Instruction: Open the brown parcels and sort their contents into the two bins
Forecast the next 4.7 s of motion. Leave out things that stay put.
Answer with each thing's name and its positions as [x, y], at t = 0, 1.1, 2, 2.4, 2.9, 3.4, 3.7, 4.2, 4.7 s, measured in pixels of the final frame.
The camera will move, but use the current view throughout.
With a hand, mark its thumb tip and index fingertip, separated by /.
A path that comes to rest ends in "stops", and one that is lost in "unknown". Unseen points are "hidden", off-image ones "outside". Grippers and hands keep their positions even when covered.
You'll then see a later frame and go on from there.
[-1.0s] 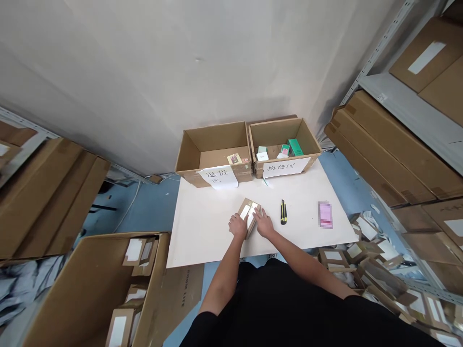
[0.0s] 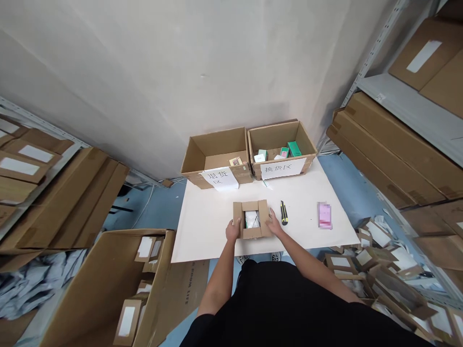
green and white product box: hidden [253, 224] [253, 224] [253, 224] [255, 224] [252, 217] [252, 216] [249, 214] [246, 210]
left hand: [239, 218]/[235, 220] [254, 241]/[248, 235] [255, 246]/[252, 232] stops
right hand: [267, 220]/[266, 207] [261, 214]/[252, 201] [259, 208]/[251, 200] [257, 206]/[250, 202] [255, 217]/[249, 209] [259, 215]/[254, 207] [252, 215]/[254, 211] [246, 218]/[251, 209] [245, 209]/[244, 201]

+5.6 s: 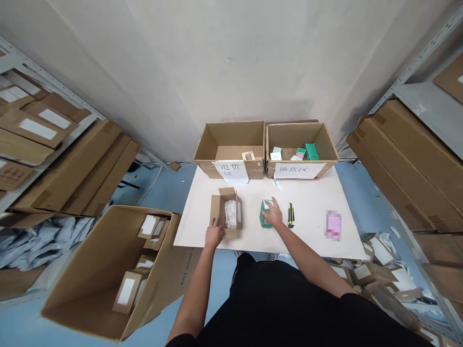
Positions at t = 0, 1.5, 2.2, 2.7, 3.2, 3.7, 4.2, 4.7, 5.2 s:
light blue bottle: hidden hidden [261, 205] [261, 201] [265, 189] [259, 191] [265, 192] stops
left hand: [222, 233]/[225, 230] [259, 205]/[256, 202] [258, 213]/[258, 199] [258, 212]/[258, 201] [257, 191]/[250, 178] [262, 184]/[247, 162] [269, 184]/[251, 160] [270, 184]/[250, 160] [267, 186]/[248, 165]
right hand: [264, 211]/[264, 203] [262, 212]/[263, 200] [262, 209]/[264, 203] [259, 200]/[262, 194] [260, 184]/[267, 167] [258, 203]/[264, 175] [259, 204]/[273, 175] [259, 204]/[274, 177] [259, 206]/[276, 179]

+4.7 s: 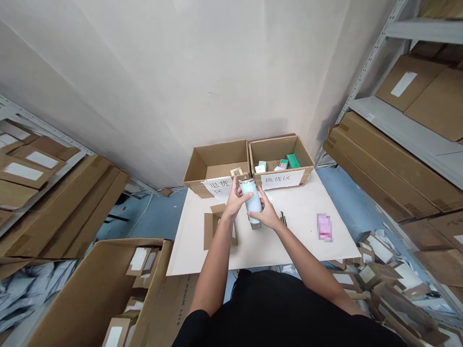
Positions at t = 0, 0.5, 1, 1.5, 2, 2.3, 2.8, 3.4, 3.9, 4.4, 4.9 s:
green and white product box: [255, 224] [255, 224] [255, 224] [255, 224] [255, 220] [254, 220] [253, 219] [250, 217] [250, 177] [292, 143] hidden
light blue bottle: [251, 200] [251, 200] [250, 203] [248, 202] [248, 209] [251, 212] [254, 216] hidden hidden hidden hidden
left hand: [254, 193]/[235, 175] [252, 196]/[234, 179] [252, 197]/[235, 179] [248, 194]/[240, 183] [251, 207]/[245, 197] [254, 216]/[252, 205] [248, 214]/[245, 213] [251, 224]/[253, 214] [255, 186]/[255, 176] [290, 152]/[289, 141] [274, 156]/[273, 146]
right hand: [247, 213]/[259, 187] [248, 216]/[260, 189] [248, 215]/[262, 189] [259, 214]/[259, 197] [259, 213]/[259, 220] [259, 214]/[259, 221] [260, 215]/[259, 215] [253, 223]/[253, 216] [259, 186]/[258, 177] [297, 152]/[297, 138] [287, 162]/[288, 149]

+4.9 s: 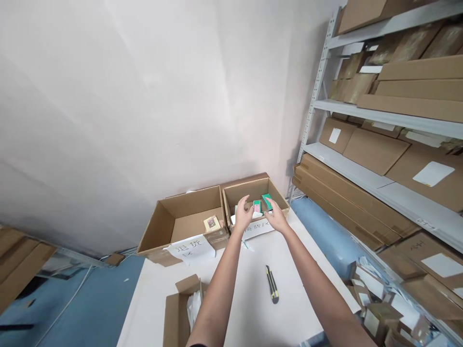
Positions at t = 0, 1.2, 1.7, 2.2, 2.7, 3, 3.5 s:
small brown parcel with white label: [184, 313] [202, 317] [299, 292] outside outside outside hidden
left hand: [252, 207]/[249, 196] outside [292, 344]/[295, 341] outside outside outside outside/[318, 345]
right hand: [265, 213]/[264, 198] outside [314, 346]/[310, 338] outside outside outside outside/[339, 341]

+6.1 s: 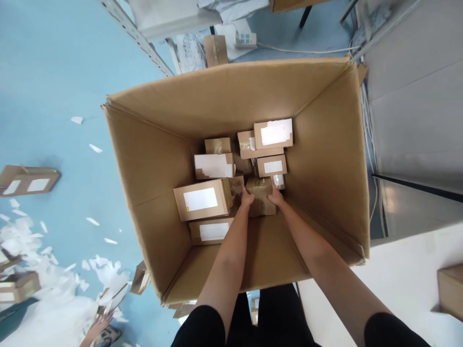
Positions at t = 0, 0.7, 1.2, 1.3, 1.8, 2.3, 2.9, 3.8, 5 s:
brown parcel with shiny tape: [260, 197] [263, 218] [291, 319] outside outside outside outside outside outside
left hand: [256, 195]/[243, 183] [245, 211]/[245, 201] [260, 328]/[270, 301] outside outside outside outside outside outside
right hand: [268, 197]/[271, 182] [281, 210]/[279, 197] [337, 316]/[340, 292] outside/[379, 335] outside outside outside outside outside

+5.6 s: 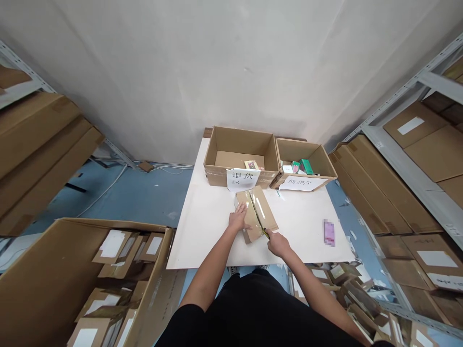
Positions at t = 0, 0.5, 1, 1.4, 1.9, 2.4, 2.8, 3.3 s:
black and yellow utility knife: [266, 234] [278, 220] [269, 201] [287, 215] [275, 214] [277, 220] [281, 217] [277, 221]
left hand: [251, 229]/[248, 205] [254, 225]/[247, 205] [258, 223]/[248, 216] [259, 218]/[257, 205] stops
right hand: [271, 240]/[265, 230] [277, 228]/[276, 225] [270, 207]/[269, 206] [285, 215]/[285, 213] [279, 221]/[277, 213] [281, 228]/[279, 221] [284, 224]/[282, 217] [282, 233]/[278, 222]

